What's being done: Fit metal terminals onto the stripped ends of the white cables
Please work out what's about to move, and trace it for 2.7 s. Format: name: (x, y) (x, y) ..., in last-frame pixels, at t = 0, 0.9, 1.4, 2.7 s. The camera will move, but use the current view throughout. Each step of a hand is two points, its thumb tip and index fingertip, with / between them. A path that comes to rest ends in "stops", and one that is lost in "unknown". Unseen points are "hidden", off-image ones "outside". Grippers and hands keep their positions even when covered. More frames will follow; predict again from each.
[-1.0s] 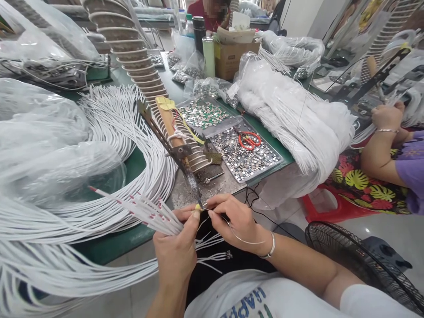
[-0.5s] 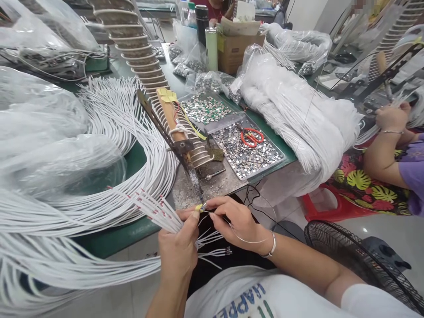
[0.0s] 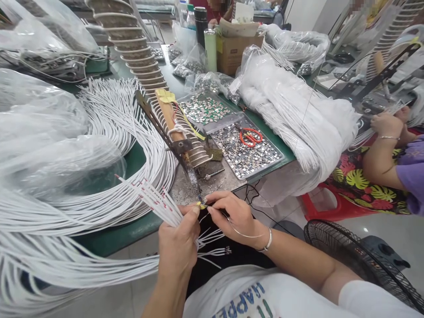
bundle of white cables: (166, 212) (166, 211) (166, 216) (186, 252)
thin solder wire: (244, 235) (241, 233) (243, 235) (243, 254)
left hand: (199, 207)/(195, 213) (199, 206)/(194, 212) (198, 212)/(195, 218) (207, 252)/(204, 253)
right hand: (212, 212)/(213, 215) (210, 211)/(210, 213) (211, 214)/(212, 217) (200, 255)/(202, 255)

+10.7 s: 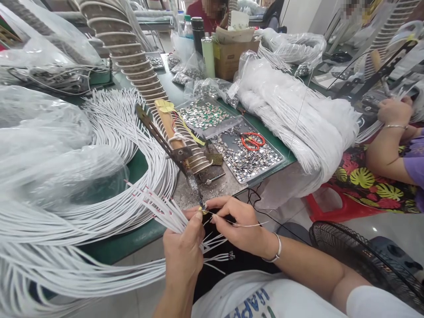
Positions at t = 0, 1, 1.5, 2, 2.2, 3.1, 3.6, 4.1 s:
bundle of white cables: (170, 218) (173, 223) (165, 252) (190, 255) (195, 255) (200, 259) (196, 255) (186, 259)
thin solder wire: (245, 225) (247, 228) (269, 218) (248, 258) (242, 241) (266, 252) (258, 263) (258, 259)
small metal terminal: (205, 207) (206, 214) (237, 227) hidden hidden hidden hidden hidden
left hand: (200, 212)/(198, 215) (203, 219)/(202, 222) (185, 244)/(189, 249) (207, 265)/(210, 247) (212, 265)/(216, 250) (212, 263)/(213, 278) (212, 261)/(211, 279) (212, 262)/(212, 267)
right hand: (217, 218)/(218, 225) (216, 222)/(220, 226) (240, 222)/(243, 229) (205, 259)/(201, 257) (206, 262)/(207, 261) (220, 264)/(224, 266) (218, 263)/(222, 266) (217, 260)/(219, 261)

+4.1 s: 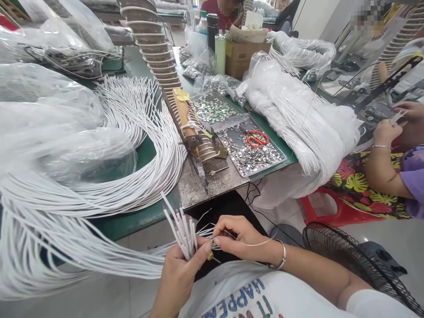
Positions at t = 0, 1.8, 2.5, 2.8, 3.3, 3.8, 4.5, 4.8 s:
bundle of white cables: (186, 240) (170, 219) (184, 224) (184, 227) (173, 222) (174, 204) stops
thin solder wire: (254, 245) (265, 161) (257, 231) (257, 233) (255, 232) (246, 218) stops
small metal terminal: hidden hidden (214, 226) (215, 230) (209, 215) (210, 197) stops
left hand: (211, 244)/(209, 251) (197, 217)/(193, 219) (209, 229)/(207, 233) (210, 232)/(209, 239) (201, 219)/(201, 226) (202, 203)/(204, 207) (202, 199)/(201, 206) (202, 203)/(200, 207)
right hand: (217, 242)/(218, 244) (241, 157)/(242, 159) (217, 227)/(213, 228) (218, 230)/(216, 231) (224, 217)/(220, 216) (217, 206)/(219, 212) (216, 203)/(218, 207) (217, 208)/(218, 211)

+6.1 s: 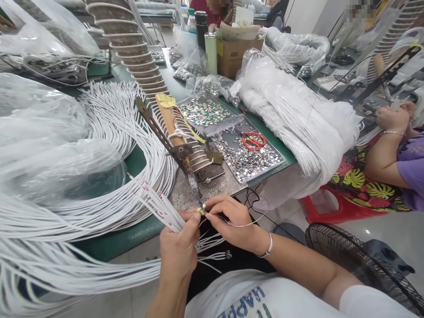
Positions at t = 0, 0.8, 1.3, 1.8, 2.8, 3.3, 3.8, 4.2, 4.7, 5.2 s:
bundle of white cables: (166, 213) (175, 255) (175, 261) (181, 262) hidden hidden (163, 244) (174, 243) (175, 250) (174, 250)
thin solder wire: (241, 226) (259, 236) (240, 249) (246, 253) (245, 228) (264, 169) (265, 147) (253, 237) (253, 240) (251, 241)
small metal terminal: (203, 206) (225, 233) hidden hidden hidden hidden hidden hidden hidden hidden
small metal terminal: hidden hidden hidden hidden hidden hidden hidden (211, 235) (212, 247) (212, 246)
left hand: (200, 213)/(196, 217) (198, 250)/(195, 252) (204, 258)/(202, 263) (197, 263)/(205, 271) unknown
right hand: (210, 215)/(211, 221) (232, 231)/(227, 237) (198, 264)/(197, 263) (202, 266)/(204, 267) (208, 251)/(210, 248) (243, 159)/(240, 162) (242, 152)/(242, 155) (218, 234)/(213, 236) (215, 248)/(213, 247) (214, 245)/(211, 247)

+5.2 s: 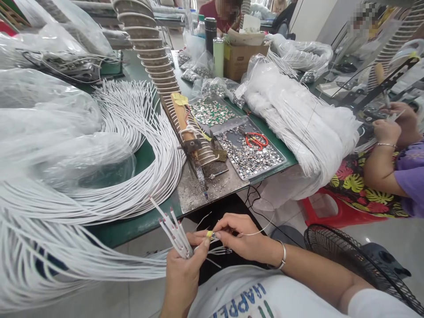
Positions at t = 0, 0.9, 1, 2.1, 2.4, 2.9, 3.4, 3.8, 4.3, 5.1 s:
bundle of white cables: (178, 238) (172, 210) (172, 208) (171, 208) (170, 206) (172, 202) (170, 200) (170, 201) (170, 200) (172, 204)
thin solder wire: (252, 233) (243, 210) (242, 209) (241, 206) (242, 211) (242, 208) stops
small metal terminal: (215, 236) (210, 203) (210, 201) (209, 201) (209, 201) (209, 197) (208, 194) (208, 196) (209, 194) (209, 199)
left hand: (208, 238)/(207, 246) (203, 207)/(202, 213) (203, 206)/(202, 212) (202, 206)/(201, 212) (201, 206)/(198, 214) (203, 204)/(199, 210) (203, 202)/(197, 210) (202, 203)/(197, 210) (202, 201)/(197, 210) (202, 206)/(199, 212)
right hand: (217, 235)/(214, 237) (214, 208)/(218, 213) (213, 207)/(217, 212) (212, 206)/(217, 210) (212, 209)/(216, 213) (211, 205)/(214, 209) (209, 203)/(212, 207) (209, 205)/(213, 207) (209, 203)/(212, 206) (210, 207)/(215, 210)

